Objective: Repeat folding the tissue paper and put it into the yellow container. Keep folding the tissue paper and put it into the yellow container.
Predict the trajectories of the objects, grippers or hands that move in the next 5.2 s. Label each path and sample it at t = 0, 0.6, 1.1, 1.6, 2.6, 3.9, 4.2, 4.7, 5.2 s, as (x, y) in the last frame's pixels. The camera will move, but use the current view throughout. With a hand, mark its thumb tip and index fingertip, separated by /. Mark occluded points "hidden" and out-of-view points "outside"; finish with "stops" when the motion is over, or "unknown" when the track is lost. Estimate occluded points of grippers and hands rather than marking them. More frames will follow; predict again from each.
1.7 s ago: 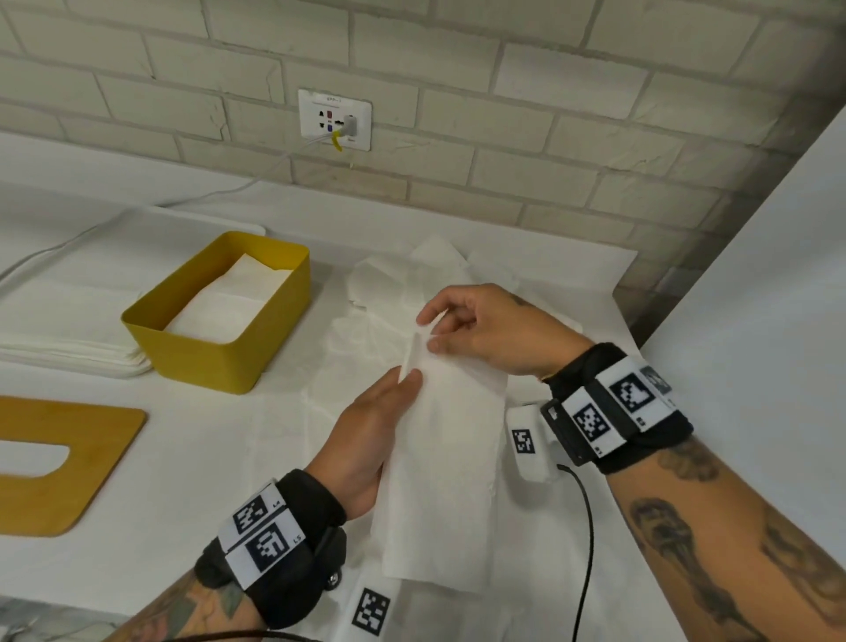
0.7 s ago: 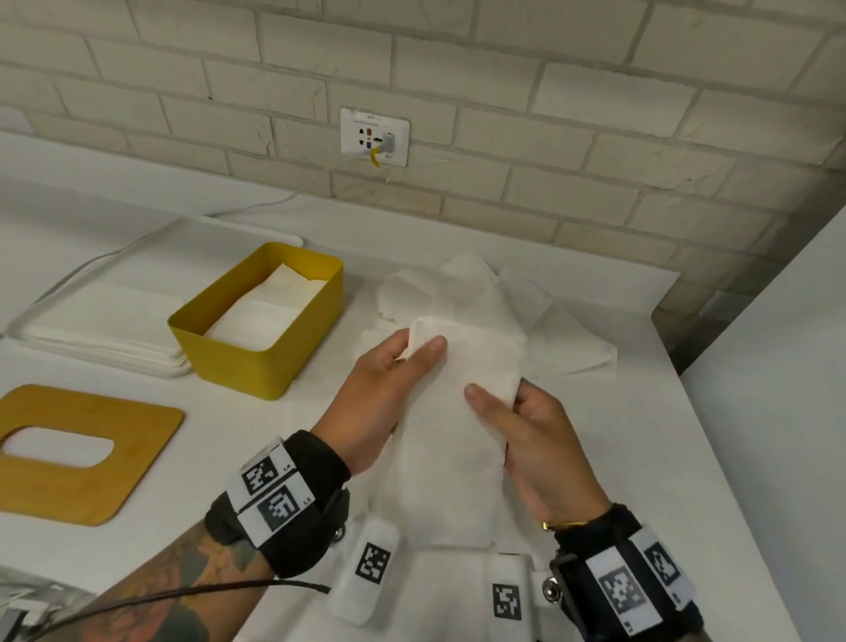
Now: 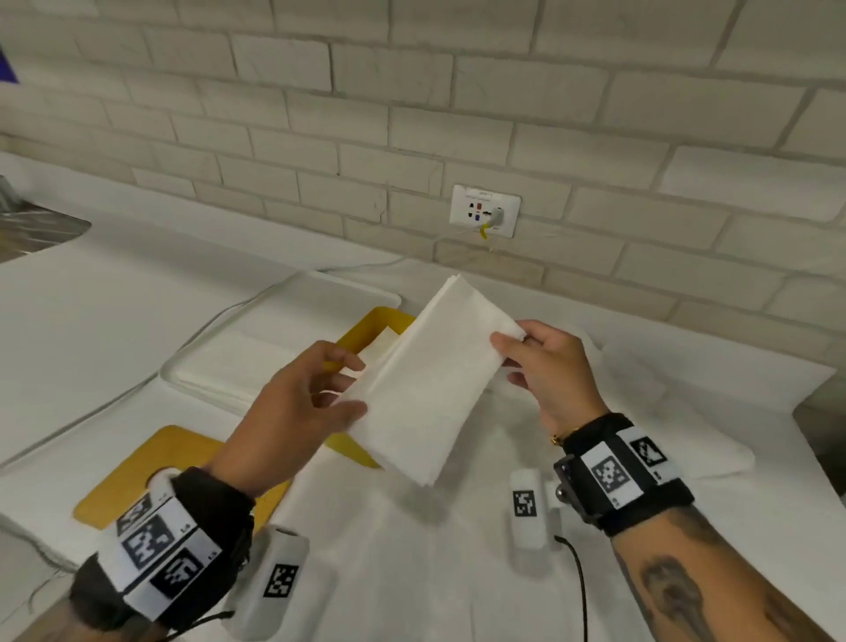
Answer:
folded white tissue stack: (430, 380) (384, 371) (362, 357) (366, 372) (374, 373) stops
folded white tissue stack: hidden hidden hidden hidden outside outside outside (528, 586) (536, 553)
white tissue sheet: hidden hidden hidden hidden hidden hidden hidden outside (742, 618)
left hand: (363, 406)/(361, 373) (332, 378)/(336, 390) (392, 420)/(365, 428) (397, 440)/(363, 436) outside outside/(596, 544) (614, 590)/(620, 584) (486, 497)/(530, 505) (516, 499)/(540, 482)
right hand: (498, 338)/(493, 333) (422, 340)/(421, 334) (378, 367)/(365, 369) (380, 365)/(390, 369) outside/(677, 630) (681, 582)/(667, 567) (653, 515)/(648, 512) outside (798, 600)/(775, 565)

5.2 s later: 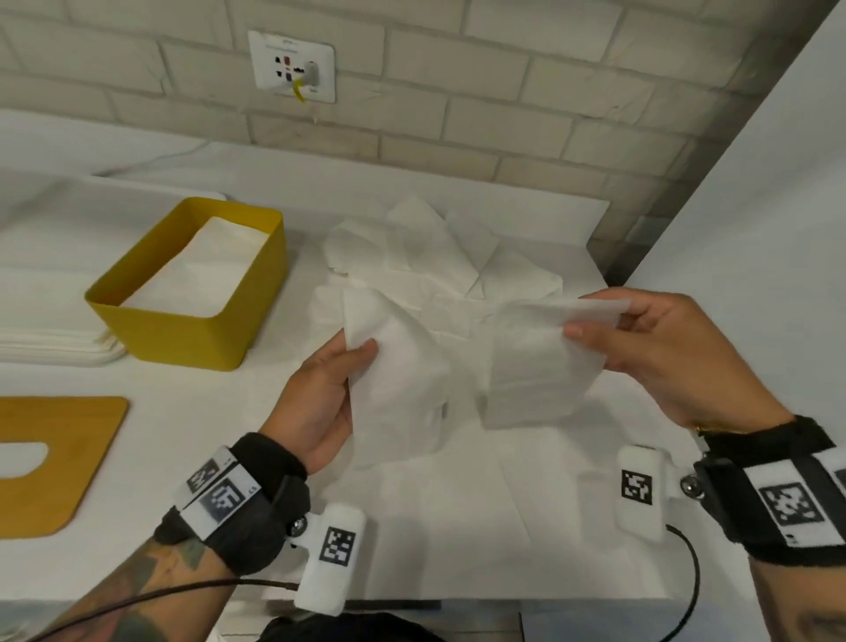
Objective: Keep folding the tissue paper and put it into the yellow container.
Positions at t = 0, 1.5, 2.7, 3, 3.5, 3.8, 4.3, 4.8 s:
folded white tissue stack: (394, 377) (351, 352) (365, 382) (368, 377) (341, 385) (320, 367) (326, 380) (362, 379)
white tissue sheet: hidden (512, 392) (399, 330) hidden hidden hidden hidden hidden
white tissue sheet: hidden hidden hidden hidden (461, 383) (461, 383) (470, 384) (449, 296)
left hand: (373, 343)/(392, 324) (323, 312)/(348, 304) (321, 311)/(369, 311) (303, 312)/(362, 317) (310, 335)/(333, 329) (288, 323)/(306, 310) (291, 334)/(310, 324) (334, 333)/(357, 326)
right hand: (574, 333)/(560, 316) (478, 415)/(507, 422) (411, 330)/(401, 283) (392, 361)/(378, 324) (484, 342)/(482, 336) (476, 376)/(523, 374) (496, 369)/(511, 369) (502, 272)/(488, 235)

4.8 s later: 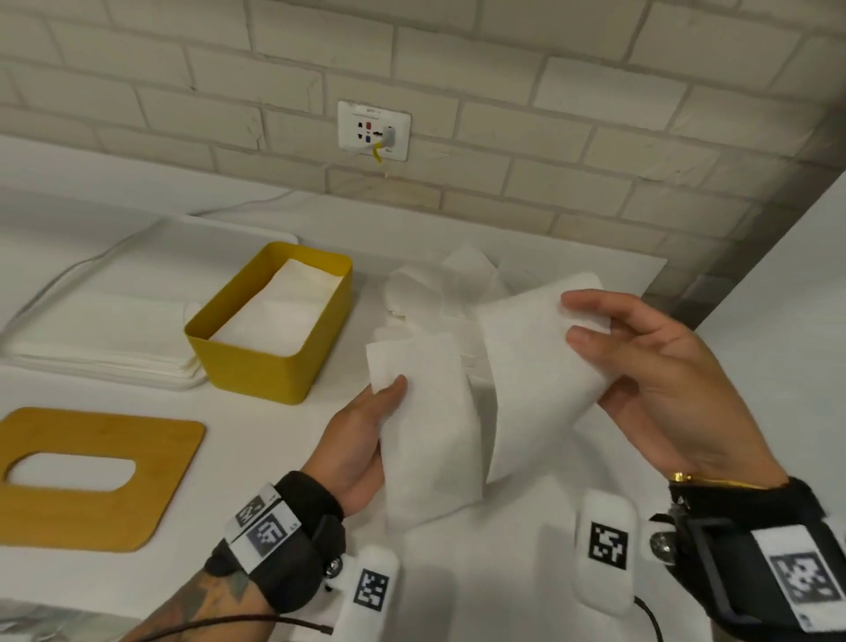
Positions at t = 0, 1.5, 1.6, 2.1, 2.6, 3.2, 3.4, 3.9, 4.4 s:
folded white tissue stack: (428, 430) (361, 424) (361, 422) (356, 411) (409, 384) (426, 430) (415, 419) (410, 428) (410, 431)
white tissue sheet: hidden (483, 442) (483, 442) (463, 429) (503, 440) (428, 446) (415, 433) (414, 448) (412, 450)
left hand: (402, 381)/(421, 374) (322, 365)/(341, 367) (322, 364)/(342, 367) (321, 353)/(341, 354) (390, 334)/(418, 332) (423, 410)/(437, 381) (408, 399)/(427, 372) (408, 412)/(423, 387) (400, 411)/(412, 386)
right hand: (584, 345)/(570, 308) (460, 396)/(493, 410) (452, 400)/(480, 385) (469, 395)/(473, 395) (470, 334)/(495, 334) (462, 352)/(478, 345) (481, 371)/(470, 340) (477, 367)/(470, 357) (481, 365)/(477, 371)

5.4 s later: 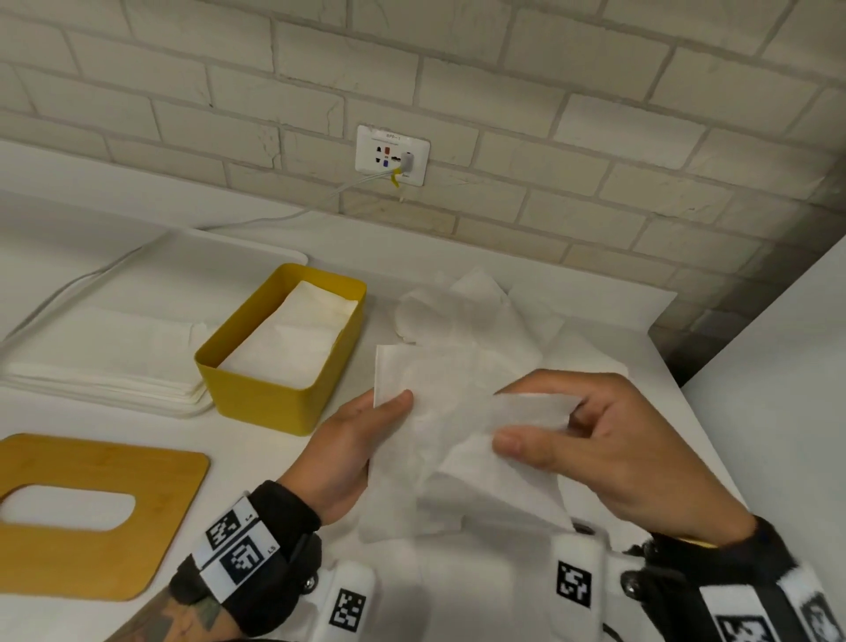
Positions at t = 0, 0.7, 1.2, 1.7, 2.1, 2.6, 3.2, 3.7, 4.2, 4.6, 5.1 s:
folded white tissue stack: (423, 441) (448, 465) (386, 465) (387, 459) (396, 469) (474, 529) (434, 456) (419, 453) (419, 452) (421, 431) (441, 449)
white tissue sheet: (500, 457) (451, 465) hidden hidden hidden hidden hidden hidden hidden hidden hidden
white tissue sheet: hidden hidden (509, 438) (512, 454) (536, 463) (518, 344) (437, 456) hidden hidden hidden hidden
white tissue sheet: hidden hidden hidden hidden hidden hidden hidden (555, 418) (541, 481) (527, 420) (441, 449)
left hand: (416, 392)/(429, 383) (419, 388)/(454, 391) (357, 384)/(376, 380) (352, 382)/(365, 377) (364, 391)/(380, 388) (464, 439)/(486, 455) (374, 383)/(424, 396) (407, 393)/(427, 393) (407, 392)/(426, 389) (408, 382)/(422, 367) (389, 361)/(431, 364)
right hand: (506, 440)/(486, 422) (459, 392)/(454, 389) (459, 508)/(465, 497) (517, 454)/(551, 454) (558, 436)/(574, 413) (553, 313)/(525, 309) (470, 495)/(447, 493) (535, 442)/(524, 444) (579, 459)/(589, 457) (534, 427)/(537, 399) (450, 372)/(440, 358)

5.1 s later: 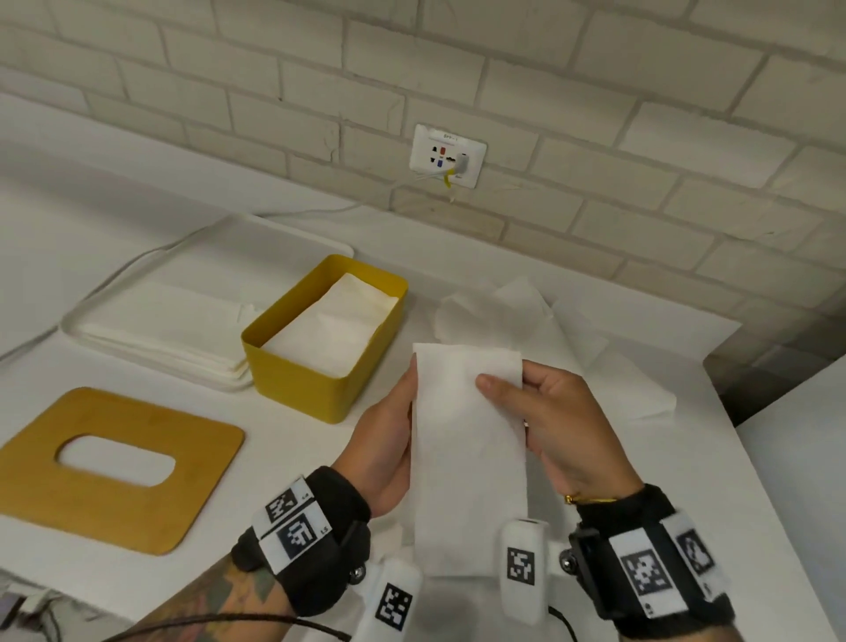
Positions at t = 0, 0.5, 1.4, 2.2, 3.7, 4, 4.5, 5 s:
folded white tissue stack: (468, 457) (452, 443) (249, 430) (304, 458) (393, 448) (400, 451) (408, 419) (399, 423)
white tissue sheet: hidden hidden (385, 542) (379, 405) hidden hidden hidden hidden
left hand: (425, 361)/(466, 369) (430, 373)/(451, 369) (192, 361)/(234, 359) (261, 385)/(298, 378) (374, 371)/(392, 364) (390, 383)/(389, 374) (394, 425)/(387, 382) (379, 441)/(370, 396)
right hand: (485, 379)/(476, 364) (460, 392)/(459, 372) (389, 467)/(342, 466) (375, 429)/(364, 363) (440, 389)/(435, 373) (458, 375)/(433, 397) (425, 410)/(417, 391) (398, 436)/(386, 411)

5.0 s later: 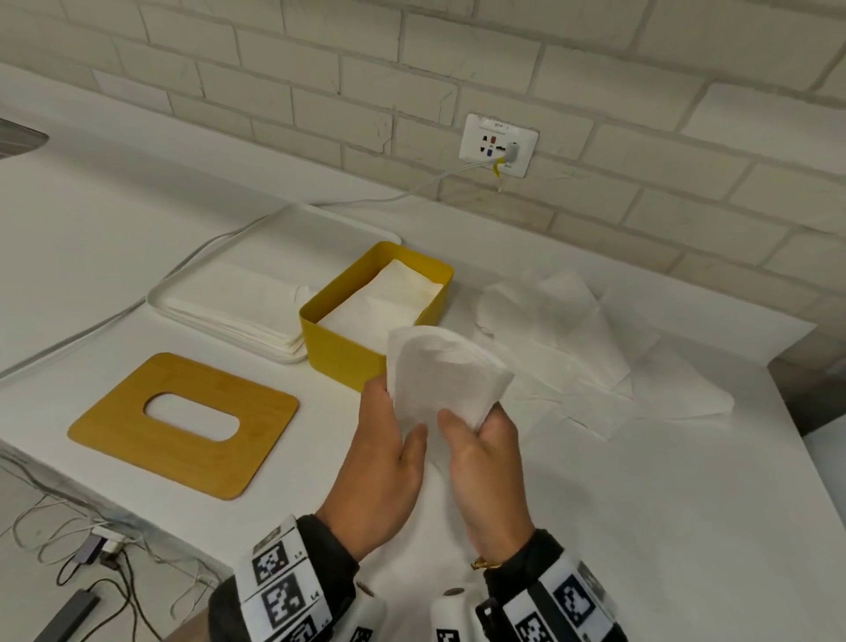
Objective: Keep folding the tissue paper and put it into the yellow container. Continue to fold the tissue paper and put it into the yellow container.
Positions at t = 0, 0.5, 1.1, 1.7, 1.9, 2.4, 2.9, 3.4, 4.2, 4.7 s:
folded white tissue stack: (443, 397) (432, 338) (393, 298) (387, 312) (381, 305) (370, 314) (373, 314) (375, 314) stops
pile of loose white tissues: (588, 351) (588, 351) (588, 351) (588, 351) (588, 351) (588, 351) (588, 351) (588, 351) (566, 368) (585, 467)
left hand: (423, 414)/(417, 369) (368, 382)/(371, 329) (336, 297)/(357, 298) (337, 318)/(355, 319) (363, 349)/(363, 341) (395, 385)/(373, 367) (395, 386)/(379, 366) (390, 370)/(382, 368) (514, 447)/(510, 420) (490, 513)/(503, 469)
right hand: (441, 410)/(431, 385) (452, 315)/(442, 300) (416, 265)/(427, 267) (421, 284)/(421, 260) (387, 286)/(373, 285) (384, 297)/(379, 295) (395, 289)/(406, 287) (393, 292)/(400, 290) (552, 434)/(551, 404) (588, 570)/(562, 511)

